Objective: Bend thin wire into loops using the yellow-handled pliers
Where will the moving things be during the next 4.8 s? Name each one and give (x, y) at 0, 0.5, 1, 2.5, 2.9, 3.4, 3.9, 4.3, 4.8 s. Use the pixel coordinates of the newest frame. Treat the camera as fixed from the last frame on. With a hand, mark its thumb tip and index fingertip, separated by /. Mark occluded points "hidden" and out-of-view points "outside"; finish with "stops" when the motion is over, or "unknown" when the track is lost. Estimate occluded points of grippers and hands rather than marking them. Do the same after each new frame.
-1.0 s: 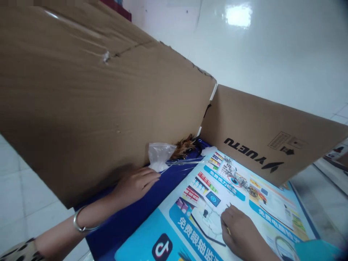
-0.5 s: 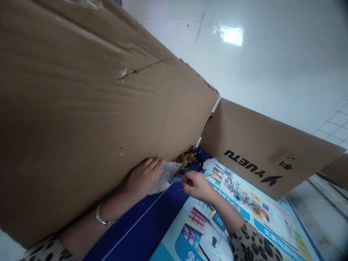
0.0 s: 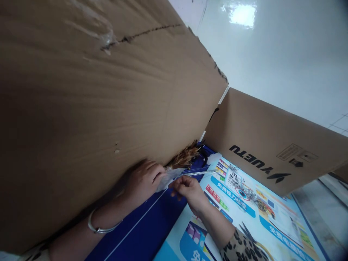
clear plastic bag of white beads: (169, 179) (174, 183) (173, 181) (172, 183) (170, 188) (171, 187) (170, 191) stops
left hand: (164, 172)/(163, 177) (173, 183)/(172, 190) (167, 189)/(168, 191) (167, 185)/(168, 189) (173, 184)/(170, 191) (173, 193)/(172, 189) (172, 191)/(171, 188) (172, 190)/(170, 188) (173, 187)/(171, 190)
right hand: (175, 186)/(174, 188) (178, 191)/(178, 193) (174, 192)/(175, 195) (175, 204)/(172, 205) (174, 197)/(175, 199) (176, 194)/(176, 197) (179, 191)/(178, 194) stops

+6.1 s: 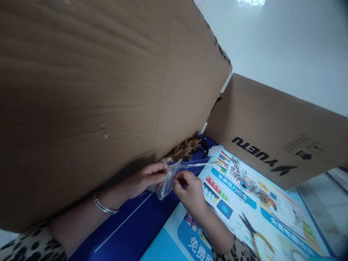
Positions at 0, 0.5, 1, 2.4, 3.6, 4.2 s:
clear plastic bag of white beads: (167, 182) (160, 181) (157, 181) (169, 175) (165, 176) (166, 176)
left hand: (167, 177)/(166, 179) (165, 174)/(164, 176) (163, 174)/(163, 175) (165, 179)/(167, 172) (160, 164)/(161, 168) (169, 164)/(171, 163)
right hand: (176, 181)/(173, 182) (173, 176)/(168, 179) (173, 172)/(168, 172) (181, 161)/(180, 162) (172, 166)/(171, 164) (179, 162)/(177, 163)

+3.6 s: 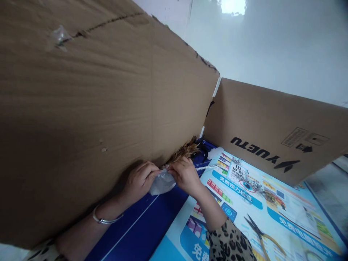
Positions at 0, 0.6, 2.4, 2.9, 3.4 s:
clear plastic bag of white beads: (163, 183) (163, 182) (169, 176) (167, 175) (170, 178)
left hand: (157, 171)/(158, 175) (165, 171)/(167, 169) (157, 165)/(159, 166) unknown
right hand: (168, 172)/(168, 170) (175, 168)/(174, 168) (187, 163)/(186, 164) (186, 162)/(184, 163) (185, 164)/(183, 162)

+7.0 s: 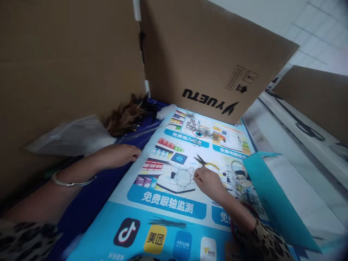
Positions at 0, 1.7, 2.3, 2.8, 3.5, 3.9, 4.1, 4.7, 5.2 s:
thin wire loop with small beads: (184, 179) (183, 178) (187, 182) (189, 187) (186, 184) (183, 185) (183, 183) (183, 181) (181, 186)
right hand: (196, 178)/(197, 179) (196, 177)/(196, 178) (204, 177)/(197, 179) (203, 182)/(196, 185) (196, 184)/(190, 189) (193, 184)/(187, 188) (192, 182)/(187, 185) (195, 185)/(188, 191) (190, 191)/(184, 195)

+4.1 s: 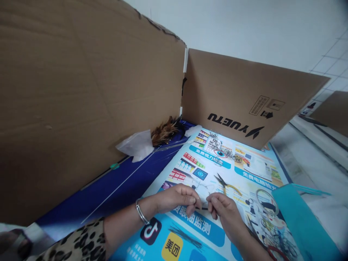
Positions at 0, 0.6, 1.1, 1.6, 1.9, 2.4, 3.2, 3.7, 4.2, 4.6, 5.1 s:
thin wire loop with small beads: (203, 197) (203, 196) (201, 200) (200, 198) (198, 197) (202, 194) (202, 194) (200, 195) (201, 193) (200, 192) (201, 190)
small beaded silver wire piece: hidden hidden hidden hidden hidden hidden hidden hidden hidden (227, 156) (216, 165)
left hand: (196, 200)/(201, 207) (196, 195)/(197, 204) (196, 202)/(197, 211) (195, 195)/(195, 205) (193, 194)/(193, 202) (171, 171)/(172, 172) unknown
right hand: (212, 197)/(207, 201) (215, 200)/(207, 206) (209, 206)/(203, 210) (212, 202)/(203, 202) (210, 202)/(203, 200) (216, 193)/(215, 185) (214, 189)/(211, 188) (207, 203)/(210, 189) (207, 204)/(210, 191) (222, 169)/(223, 165) (215, 171)/(215, 164)

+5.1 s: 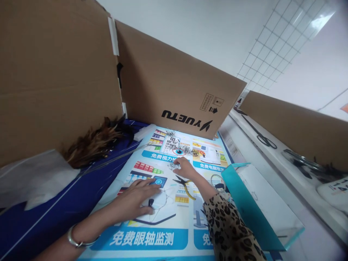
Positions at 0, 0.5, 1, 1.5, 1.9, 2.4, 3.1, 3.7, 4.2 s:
thin wire loop with small beads: (160, 200) (158, 199) (157, 198) (157, 197) (157, 197) (157, 200) (159, 196) stops
small beaded silver wire piece: (175, 166) (164, 174) (168, 175) (168, 175) (170, 178) (165, 192) (166, 186) (167, 180) (167, 180)
left hand: (152, 211)/(163, 192) (149, 189)/(153, 186) (148, 189)/(148, 190) (146, 189)/(147, 189) (147, 190)/(147, 188) (150, 195)/(151, 194) unknown
right hand: (174, 171)/(175, 164) (168, 177)/(171, 169) (166, 180)/(169, 172) (165, 183)/(167, 172) (170, 184)/(172, 177) (170, 198)/(172, 199) (174, 196)/(172, 198) stops

